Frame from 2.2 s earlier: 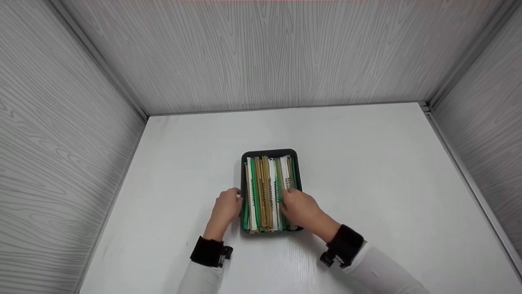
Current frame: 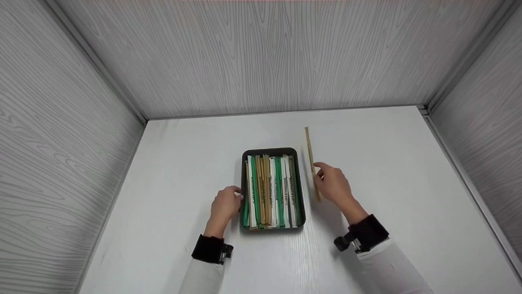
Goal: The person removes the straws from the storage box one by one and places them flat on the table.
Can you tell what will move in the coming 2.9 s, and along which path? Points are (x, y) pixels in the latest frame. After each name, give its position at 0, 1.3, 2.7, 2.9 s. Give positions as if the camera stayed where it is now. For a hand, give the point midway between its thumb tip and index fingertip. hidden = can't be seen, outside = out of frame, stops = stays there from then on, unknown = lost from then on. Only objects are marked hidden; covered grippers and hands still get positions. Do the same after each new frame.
brown paper-wrapped straw: (312, 164) (370, 173) (383, 174) (383, 174)
right hand: (311, 166) (369, 172) (358, 164) (316, 171)

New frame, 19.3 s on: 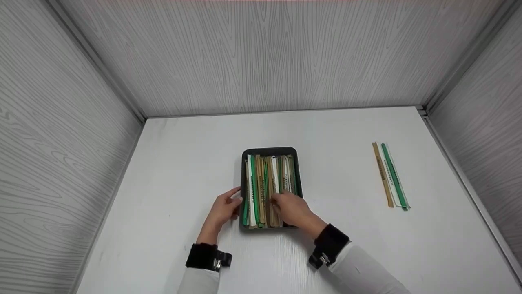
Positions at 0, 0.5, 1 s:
right hand: (269, 201) (273, 190) unknown

